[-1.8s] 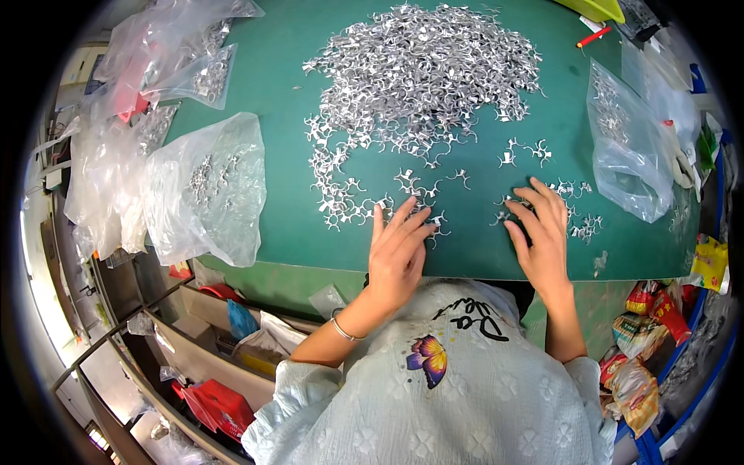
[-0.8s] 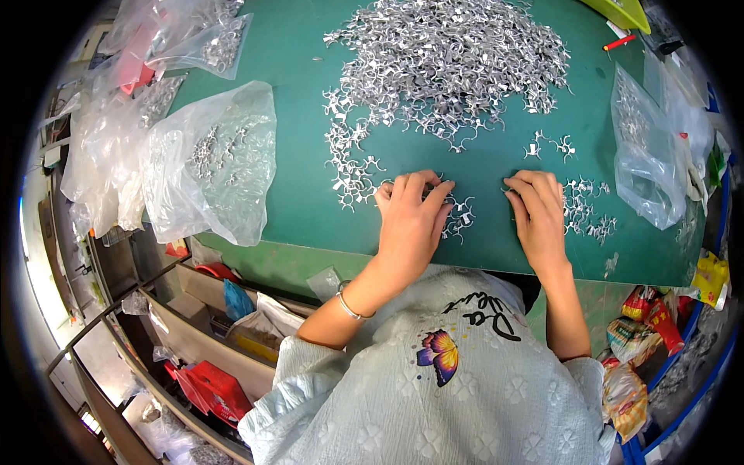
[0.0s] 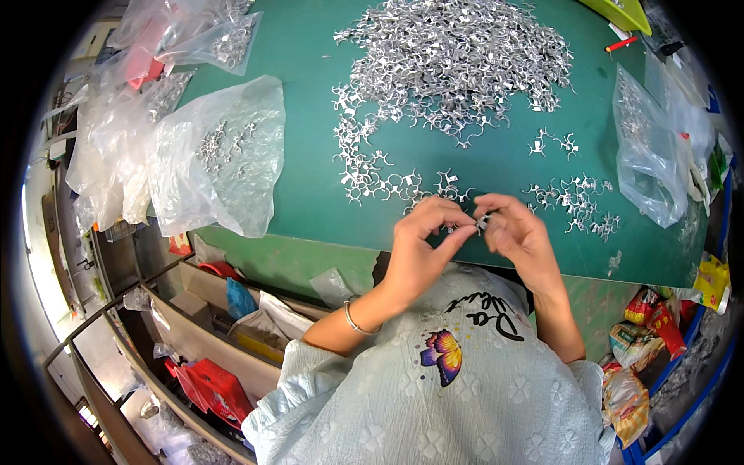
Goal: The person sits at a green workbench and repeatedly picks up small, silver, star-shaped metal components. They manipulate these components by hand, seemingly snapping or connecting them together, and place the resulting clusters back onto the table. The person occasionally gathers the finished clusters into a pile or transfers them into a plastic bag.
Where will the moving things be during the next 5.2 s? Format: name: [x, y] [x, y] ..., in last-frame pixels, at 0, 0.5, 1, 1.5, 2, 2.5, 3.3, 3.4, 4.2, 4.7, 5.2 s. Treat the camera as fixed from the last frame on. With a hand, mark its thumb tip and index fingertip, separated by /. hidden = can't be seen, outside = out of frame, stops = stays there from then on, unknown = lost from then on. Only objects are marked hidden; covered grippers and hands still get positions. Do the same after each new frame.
small silver metal clip: [482, 221] [469, 219] [472, 233] [532, 229] [564, 203] hidden hidden hidden hidden hidden hidden
left hand: [468, 232]/[467, 222] [457, 223]/[461, 216] [462, 235]/[464, 228] [476, 242]/[480, 224] [472, 210]/[481, 193] [515, 206]/[541, 179] [517, 209]/[539, 185] [516, 213]/[539, 189] [499, 237]/[522, 219] [497, 243]/[517, 224] [496, 250]/[515, 234]
right hand: [488, 227]/[477, 201] [491, 231]/[484, 208] [504, 212]/[496, 194] [536, 226]/[530, 222] [557, 211]/[564, 202] [571, 198]/[578, 188] [581, 229]/[594, 213] [572, 229]/[586, 210] [598, 225]/[602, 212] [578, 228]/[583, 219] [572, 230]/[581, 225]

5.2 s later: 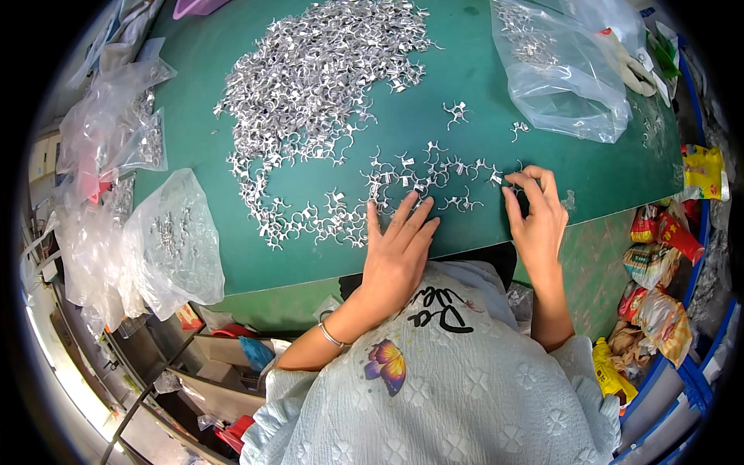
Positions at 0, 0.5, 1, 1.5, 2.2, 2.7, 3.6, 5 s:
left hand: [424, 242]/[436, 220] [386, 237]/[396, 214] [375, 236]/[378, 210] [375, 237]/[379, 210] [387, 232]/[392, 207] [429, 222]/[430, 190] [401, 230]/[413, 208] [426, 208]/[434, 185]
right hand: [502, 191]/[509, 182] [500, 190]/[507, 182] [514, 178]/[519, 167] [493, 174]/[500, 160] [520, 167]/[502, 162] [477, 164]/[477, 153] [475, 177]/[475, 167] [508, 152]/[483, 160]

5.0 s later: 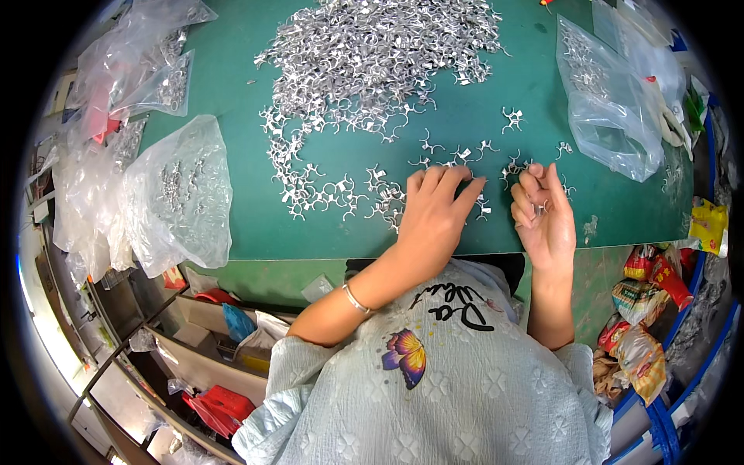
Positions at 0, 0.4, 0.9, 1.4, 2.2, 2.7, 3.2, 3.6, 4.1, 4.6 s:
bunch of silver metal clips: [542, 209] [536, 211] hidden hidden [456, 209] [456, 268] [439, 245] [436, 246] [418, 262] [424, 271]
small silver metal clip: hidden hidden [478, 197] [478, 197] [526, 206] hidden hidden hidden hidden hidden
left hand: [462, 204]/[477, 184] [472, 196]/[476, 182] [458, 219]/[480, 234] [468, 213]/[471, 198] [483, 221]/[484, 206] [453, 246]/[481, 250] [417, 225]/[462, 207] [433, 267]/[460, 207] [425, 232]/[447, 236] [429, 237]/[453, 256]
right hand: [551, 168]/[528, 170] [549, 174]/[533, 173] [459, 268]/[455, 256] [482, 225]/[490, 200] [540, 211]/[523, 194] [487, 216]/[487, 200] [464, 213]/[453, 186] [481, 203]/[480, 186] [504, 194]/[506, 184] [496, 200]/[505, 187]

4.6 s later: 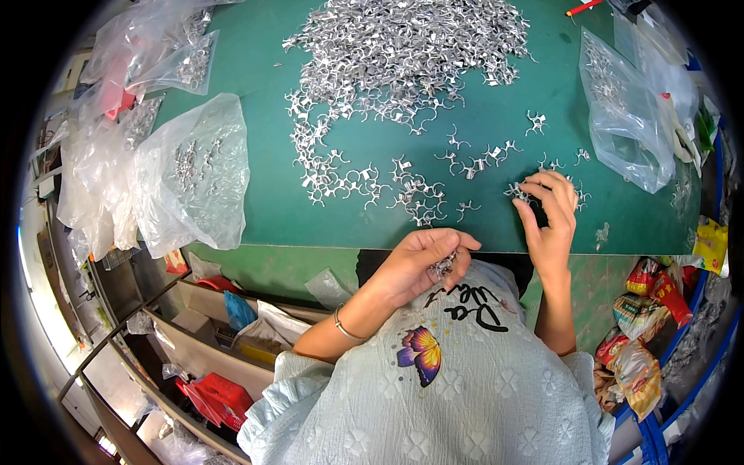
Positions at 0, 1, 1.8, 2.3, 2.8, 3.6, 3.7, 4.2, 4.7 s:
bunch of silver metal clips: [443, 265] [441, 268] [455, 226] [449, 254] [451, 244] [459, 238] [455, 237] [422, 255] [400, 257]
left hand: [450, 231]/[473, 252] [458, 238]/[476, 250] [472, 225]/[481, 212] [463, 227]/[476, 224] [458, 216]/[474, 214] [450, 212]/[476, 209] [449, 211]/[476, 212] [429, 218]/[452, 239] [402, 222]/[420, 218]
right hand: [515, 201]/[524, 189] [476, 185]/[480, 172] [490, 218]/[490, 217] [491, 176]/[493, 165] [495, 195]/[490, 195] [481, 221]/[478, 211] [480, 220]/[477, 211] [456, 175]/[459, 150] [440, 212]/[440, 185]

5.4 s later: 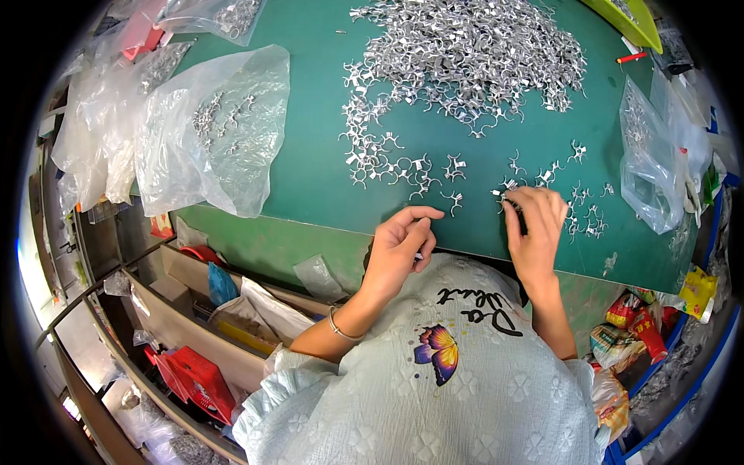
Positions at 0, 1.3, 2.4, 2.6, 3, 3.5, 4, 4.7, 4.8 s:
bunch of silver metal clips: [417, 255] [441, 242] [432, 237] [432, 260] [414, 234] [371, 204] [384, 219] [349, 203] [352, 203]
small silver metal clip: hidden [514, 220] [491, 196] [495, 200] [493, 196] hidden hidden hidden hidden
left hand: [426, 218]/[441, 215] [471, 236]/[473, 211] [454, 227]/[463, 237] [453, 221]/[463, 242] [445, 218]/[450, 213] [389, 193]/[383, 175] [402, 206]/[397, 193] [366, 195]/[352, 175] [366, 195]/[351, 173]
right hand: [506, 206]/[509, 193] [522, 214]/[510, 211] [503, 211]/[511, 198] [495, 205]/[500, 194] [496, 200]/[500, 191] [437, 212]/[429, 180] [434, 199]/[430, 177] [439, 201]/[433, 183] [433, 198]/[428, 176]

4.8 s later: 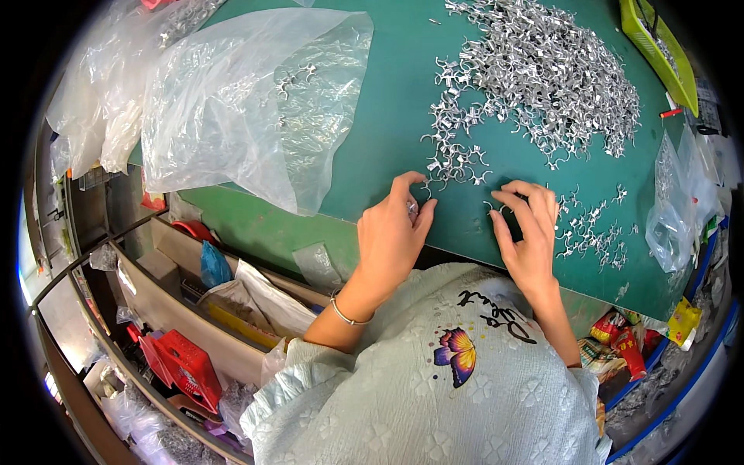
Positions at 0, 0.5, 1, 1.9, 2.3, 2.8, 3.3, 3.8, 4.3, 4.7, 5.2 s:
bunch of silver metal clips: [413, 209] [412, 208] [405, 204] [409, 177] [409, 171] [433, 169] [429, 179] [424, 179] [429, 189] [422, 172] hidden
left hand: [428, 202]/[417, 177] [428, 201]/[422, 182] [436, 197]/[430, 193] [438, 172]/[429, 164] [400, 151]/[421, 154] [456, 164]/[449, 144] [445, 165]/[443, 159] [437, 151]/[443, 162] [439, 157]/[442, 169] [441, 160]/[436, 146] [461, 160]/[463, 137]
right hand: [497, 217]/[499, 196] [489, 203]/[487, 185] [496, 209]/[496, 193] [473, 164]/[476, 135] [467, 174]/[463, 152] [504, 164]/[507, 139] [535, 171]/[537, 165] [497, 185]/[501, 164] [480, 190]/[480, 169] [506, 170]/[508, 152] [528, 219]/[540, 181]

